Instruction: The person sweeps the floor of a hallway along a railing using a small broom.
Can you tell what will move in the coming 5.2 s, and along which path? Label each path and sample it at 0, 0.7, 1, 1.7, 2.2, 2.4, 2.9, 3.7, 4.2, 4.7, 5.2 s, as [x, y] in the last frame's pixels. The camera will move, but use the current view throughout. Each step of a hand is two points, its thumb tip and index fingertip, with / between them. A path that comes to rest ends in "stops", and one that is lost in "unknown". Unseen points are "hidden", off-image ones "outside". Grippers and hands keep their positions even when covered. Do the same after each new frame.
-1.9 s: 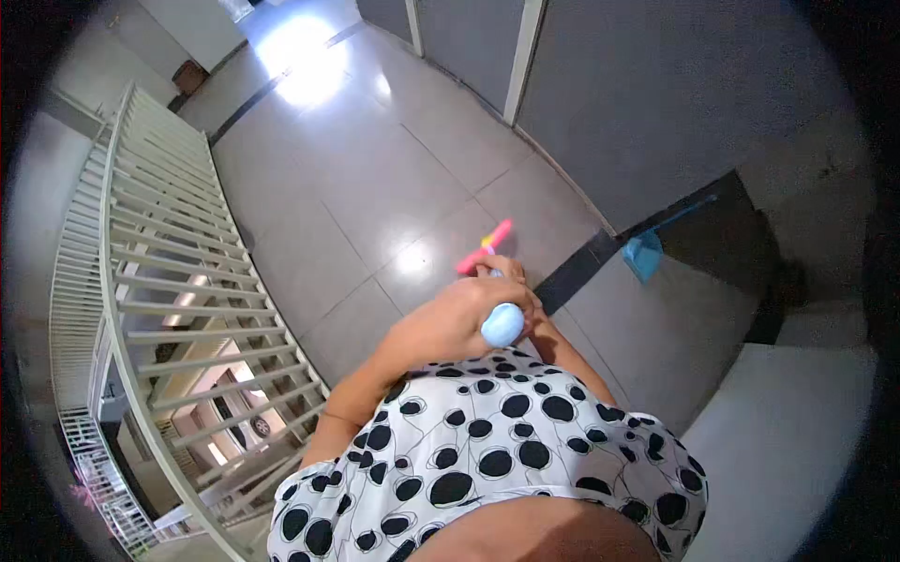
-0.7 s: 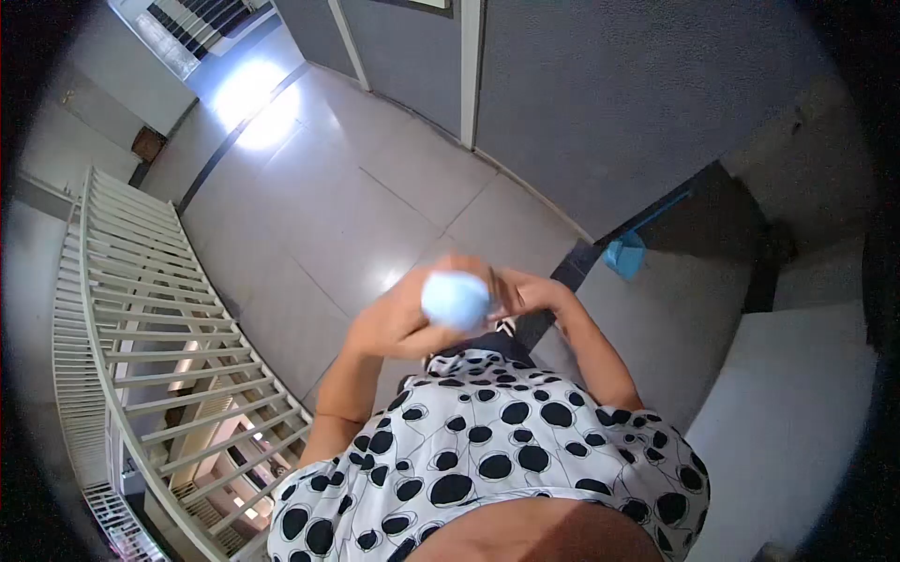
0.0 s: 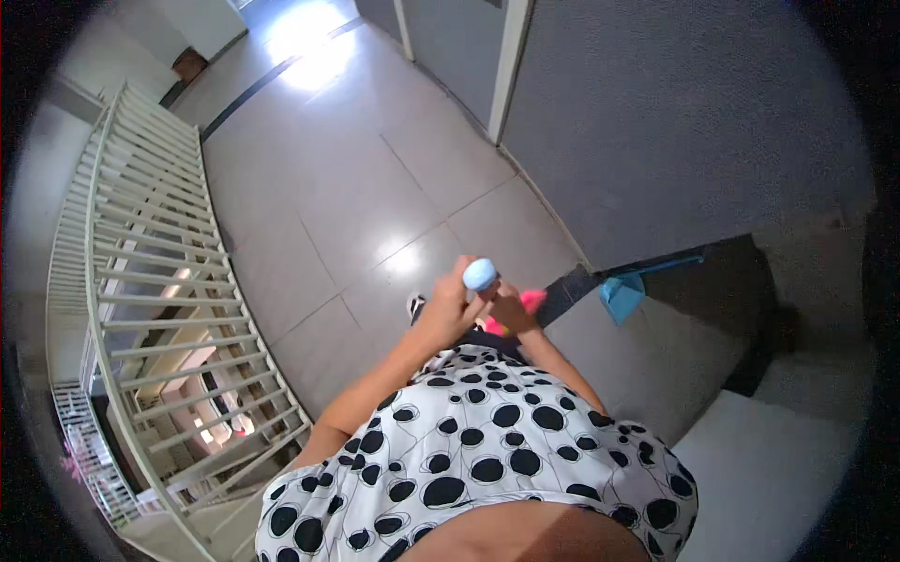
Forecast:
pink broom with light blue handle: [488, 284] [436, 285] [486, 308] [487, 291] [543, 283] [492, 245] [513, 289] [389, 432] [485, 337] [432, 403] [445, 372]
left hand: [488, 291]/[484, 268] [464, 298]/[454, 273] [515, 311]/[497, 314] [521, 300]/[505, 312] [557, 289]/[547, 289] [565, 303]/[556, 297] [522, 294]/[516, 301] [367, 496]/[363, 495] [454, 380]/[453, 375] [380, 468]/[372, 460] [418, 418]/[416, 410]
right hand: [476, 298]/[477, 284] [467, 305]/[465, 291] [472, 319]/[471, 305] [507, 296]/[515, 297] [510, 268]/[514, 266] [494, 247]/[497, 244] [506, 278]/[507, 272] [400, 423]/[398, 417] [490, 331]/[488, 329] [449, 384]/[442, 382] [452, 359]/[450, 356]

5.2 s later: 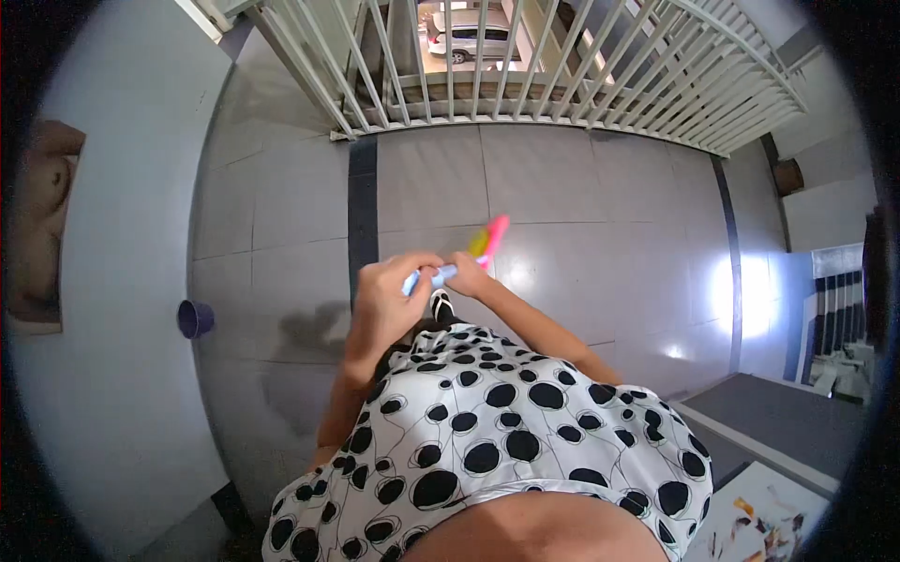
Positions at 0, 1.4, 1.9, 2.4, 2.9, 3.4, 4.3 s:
pink broom with light blue handle: [447, 271] [491, 286] [421, 293] [368, 247] [463, 241] [502, 263] [500, 246]
left hand: [427, 267]/[433, 259] [464, 269]/[469, 261] [327, 290]/[322, 271] [374, 273]/[373, 262] [461, 270]/[469, 262] [474, 259]/[482, 255] [479, 236]/[484, 224]
right hand: [439, 274]/[439, 271] [485, 292]/[480, 288] [418, 303]/[418, 297] [356, 288]/[342, 278] [444, 246]/[444, 242] [491, 270]/[491, 268] [486, 256]/[482, 250]

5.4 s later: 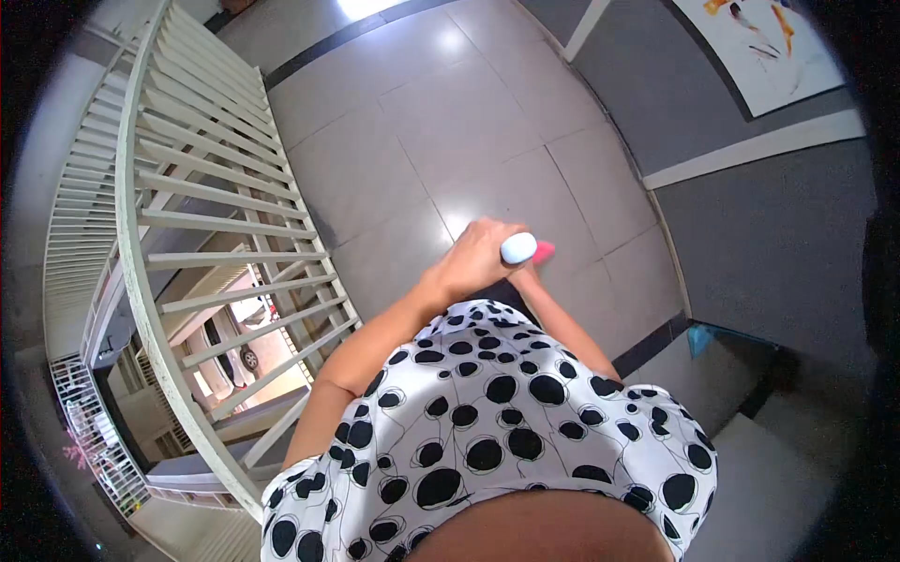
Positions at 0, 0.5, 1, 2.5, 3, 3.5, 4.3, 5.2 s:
pink broom with light blue handle: [522, 249] [506, 223] [502, 275] [473, 232] [474, 251] [525, 241] [540, 210] [361, 359]
left hand: [526, 259]/[525, 249] [523, 280]/[532, 270] [518, 285]/[519, 276] [496, 280]/[500, 271] [507, 265]/[505, 252] [528, 251]/[528, 244] [522, 239]/[516, 226] [401, 449]/[317, 451]
right hand: [496, 247]/[499, 245] [486, 211]/[495, 209] [513, 294]/[510, 286] [458, 225]/[457, 215] [506, 270]/[504, 260] [515, 261]/[517, 259] [475, 247]/[466, 238] [381, 342]/[365, 341]

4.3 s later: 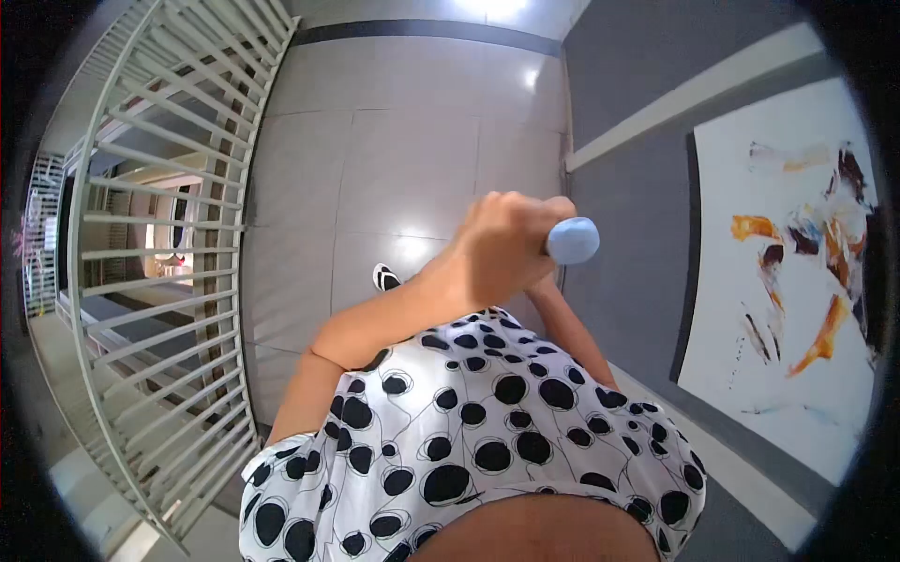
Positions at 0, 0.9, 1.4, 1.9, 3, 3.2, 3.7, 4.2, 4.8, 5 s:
pink broom with light blue handle: [568, 242] [348, 261] [407, 234] [345, 268] [323, 312] [319, 307] [435, 266] [400, 246] [420, 281] [444, 259]
left hand: [559, 248]/[563, 235] [363, 361]/[288, 308] [409, 272]/[392, 264] [344, 309]/[305, 308] [261, 373]/[234, 386] [314, 344]/[292, 345] [418, 297]/[400, 284] [358, 299]/[328, 289] [427, 297]/[427, 280] [435, 292]/[429, 283]
right hand: [483, 239]/[481, 227] [357, 263]/[343, 254] [412, 238]/[408, 235] [358, 255]/[349, 251] [340, 300]/[325, 293] [329, 293]/[319, 290] [446, 264]/[442, 261] [407, 243]/[403, 236] [414, 259]/[414, 254] [442, 255]/[443, 250]

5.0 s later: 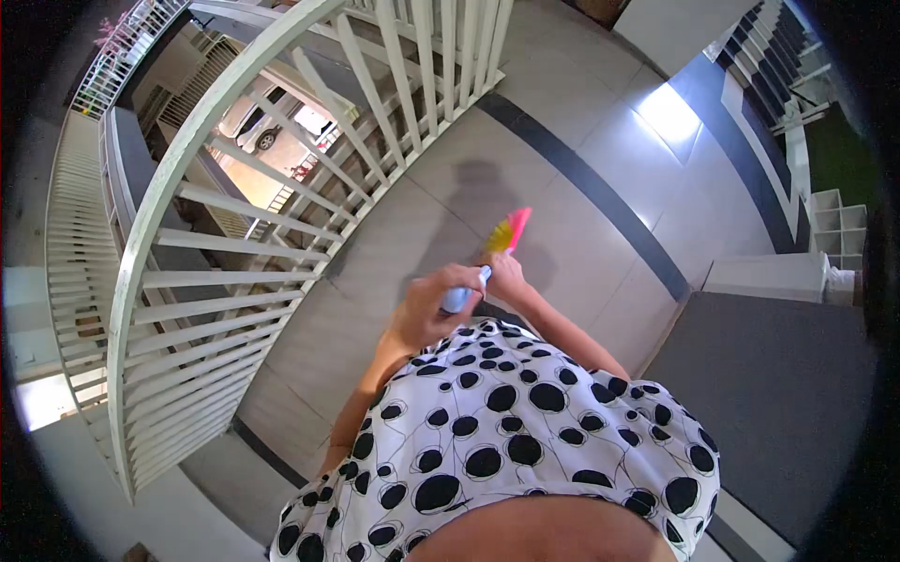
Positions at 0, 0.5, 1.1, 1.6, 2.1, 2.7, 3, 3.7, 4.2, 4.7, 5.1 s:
pink broom with light blue handle: [484, 274] [411, 232] [489, 272] [432, 241] [484, 290] [462, 247] [463, 233] [509, 249] [503, 254] [549, 291] [556, 223]
left hand: [476, 296]/[473, 284] [408, 262]/[397, 253] [469, 264]/[463, 258] [420, 252]/[407, 236] [469, 282]/[463, 270] [436, 265]/[424, 254] [492, 288]/[489, 274] [487, 249]/[481, 234] [525, 264]/[523, 251] [541, 269]/[534, 262] [559, 164]/[554, 150]
right hand: [479, 276]/[480, 271] [399, 235]/[406, 234] [486, 278]/[488, 271] [419, 249]/[420, 236] [481, 299]/[488, 294] [460, 245]/[465, 237] [450, 231]/[452, 219] [500, 253]/[508, 250] [489, 233]/[495, 224] [543, 298]/[551, 302] [541, 244]/[550, 251]

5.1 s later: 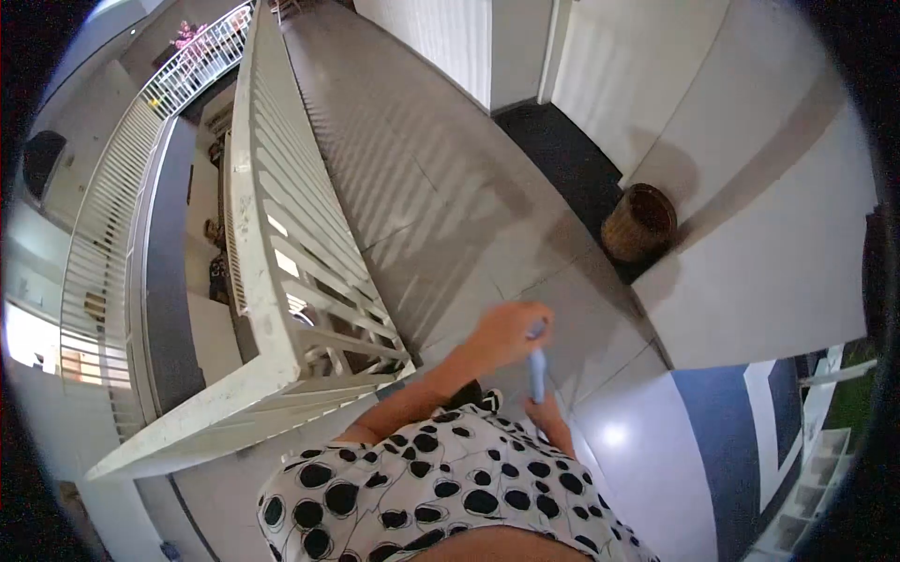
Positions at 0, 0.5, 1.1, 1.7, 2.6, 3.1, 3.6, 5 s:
pink broom with light blue handle: [537, 382] [525, 359] [511, 339] [463, 399] [496, 306] [496, 286] [489, 322] [471, 305]
left hand: [545, 336]/[543, 325] [532, 302]/[556, 294] [538, 291]/[546, 275] [444, 394]/[444, 386] [437, 385]/[431, 375] [437, 379]/[433, 372] [434, 404]/[433, 395] [434, 405]/[425, 392]
right hand: [522, 398]/[530, 405] [502, 377]/[507, 383] [502, 348]/[507, 352] [451, 408]/[447, 391] [557, 387]/[560, 384] [541, 431]/[542, 434] [547, 469]/[546, 473] [839, 356]/[846, 342]

